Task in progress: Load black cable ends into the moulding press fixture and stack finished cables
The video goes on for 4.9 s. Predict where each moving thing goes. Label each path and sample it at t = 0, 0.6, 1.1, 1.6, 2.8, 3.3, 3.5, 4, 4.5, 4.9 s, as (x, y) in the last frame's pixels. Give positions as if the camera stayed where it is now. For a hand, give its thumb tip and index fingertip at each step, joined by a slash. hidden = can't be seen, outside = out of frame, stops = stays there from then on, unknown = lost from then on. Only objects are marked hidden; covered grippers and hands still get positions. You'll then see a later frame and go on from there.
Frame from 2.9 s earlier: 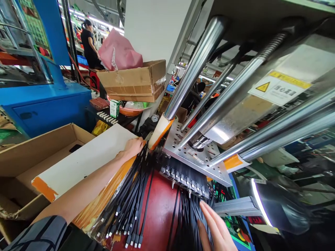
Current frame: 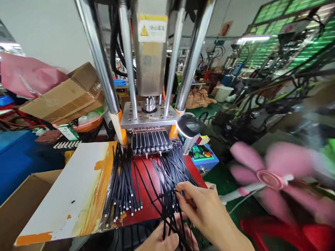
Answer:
bunch of black cables: (170, 209) (184, 213) (146, 201) (115, 192) (89, 175) stops
flat black cable: hidden hidden hidden hidden (138, 198) (145, 202) (144, 199) (149, 202) (146, 190) (144, 191)
flat black cable: hidden hidden hidden hidden (162, 181) (164, 184) (156, 187) (150, 193) (147, 187) (146, 188)
left hand: (178, 239)/(194, 229) (182, 236)/outside unknown
right hand: (179, 193)/(176, 196) (214, 181)/(210, 182) outside (110, 186)/(110, 187) (158, 204)/(162, 206) (165, 194)/(168, 198) (154, 202)/(160, 212) (148, 192)/(151, 207) (146, 196)/(147, 207) (145, 194)/(145, 203)

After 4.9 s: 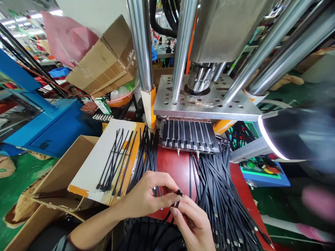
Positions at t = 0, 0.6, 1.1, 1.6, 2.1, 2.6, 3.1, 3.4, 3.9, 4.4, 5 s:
flat black cable: (173, 206) (169, 139) (169, 136) (172, 134) (173, 136) hidden hidden hidden hidden hidden hidden
flat black cable: (176, 206) (176, 160) (173, 136) (176, 136) (176, 138) hidden hidden hidden hidden hidden hidden
flat black cable: hidden hidden hidden hidden hidden hidden hidden hidden (150, 166) (160, 185) (180, 197)
flat black cable: hidden hidden hidden hidden hidden hidden hidden hidden hidden (170, 188) (183, 198)
left hand: (181, 198)/(182, 198) (169, 126)/(169, 128) (162, 148)/(169, 142) (170, 153)/(174, 141) (175, 144)/(175, 128) (171, 131)/(174, 121) (169, 122)/(169, 121) (150, 160)/(145, 164) (155, 164)/(146, 172) (162, 181)/(166, 194) (176, 204)/(177, 194)
right hand: (173, 206)/(171, 217) (172, 164)/(186, 176) (167, 122)/(171, 128) (170, 121)/(172, 126) (179, 132)/(175, 124) (178, 125)/(176, 123) (181, 119)/(176, 114) (212, 184)/(218, 185) unknown

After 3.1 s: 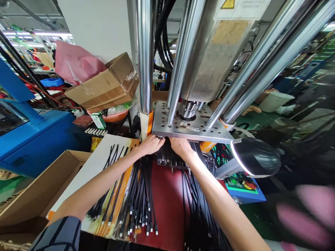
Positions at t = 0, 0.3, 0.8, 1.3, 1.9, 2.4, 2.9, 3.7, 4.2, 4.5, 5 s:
flat black cable: hidden hidden (145, 186) (157, 206) (176, 218) (176, 227) (179, 226) (168, 155) (170, 150) stops
flat black cable: hidden hidden hidden (167, 208) (179, 219) (180, 225) (183, 226) (186, 189) (176, 152) (176, 151) (177, 148)
left hand: (163, 141)/(163, 141) (144, 179)/(139, 184) (149, 184)/(140, 192) (159, 201)/(162, 216) (173, 225)/(172, 215) (184, 214)/(185, 214) (188, 211)/(187, 210) (170, 148)/(170, 149) (168, 168)/(174, 162) (173, 174)/(176, 161) (180, 180)/(179, 160)
right hand: (173, 140)/(169, 135) (202, 203)/(208, 204) unknown

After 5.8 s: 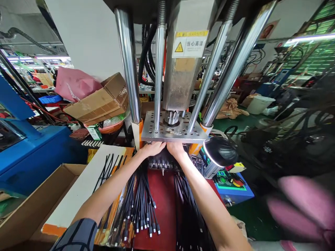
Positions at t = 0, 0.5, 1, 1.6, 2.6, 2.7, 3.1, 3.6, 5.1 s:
flat black cable: hidden hidden (139, 184) (166, 206) (171, 207) (173, 207) (173, 209) (168, 153) (172, 151)
flat black cable: hidden hidden (196, 197) (173, 210) (182, 220) (183, 212) (175, 210) (177, 158) (177, 155)
left hand: (164, 144)/(165, 143) (143, 181)/(140, 186) (147, 177)/(139, 187) (173, 211)/(176, 229) (177, 197)/(180, 202) (178, 200)/(182, 204) (179, 191)/(176, 198) (169, 145)/(169, 148) (177, 175)/(178, 163)
right hand: (167, 141)/(165, 136) (198, 203)/(203, 210) (197, 196)/(200, 202) (169, 239)/outside (178, 221)/(175, 213) (178, 220)/(175, 215) (169, 216)/(172, 227) (175, 159)/(183, 166) (178, 151)/(175, 148)

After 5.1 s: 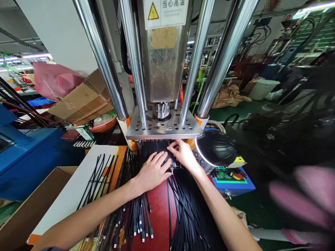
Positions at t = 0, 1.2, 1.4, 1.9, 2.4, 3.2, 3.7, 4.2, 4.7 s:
flat black cable: hidden hidden hidden hidden (139, 224) (155, 223) (158, 227) (170, 249) (177, 247)
flat black cable: hidden hidden hidden hidden (181, 218) (166, 231) (169, 240) (170, 237) (170, 232)
left hand: (170, 174)/(171, 161) (165, 142)/(166, 140) (165, 141)/(165, 141) (140, 205)/(147, 201) (141, 213)/(149, 213) (158, 206)/(166, 210) (156, 247)/outside outside outside
right hand: (170, 148)/(168, 145) (169, 144)/(168, 142) (169, 141)/(168, 137) (160, 188)/(156, 183) (176, 228)/(179, 231) (166, 247)/outside (167, 243)/(163, 247) (169, 237)/(168, 248) (175, 232)/(172, 233)

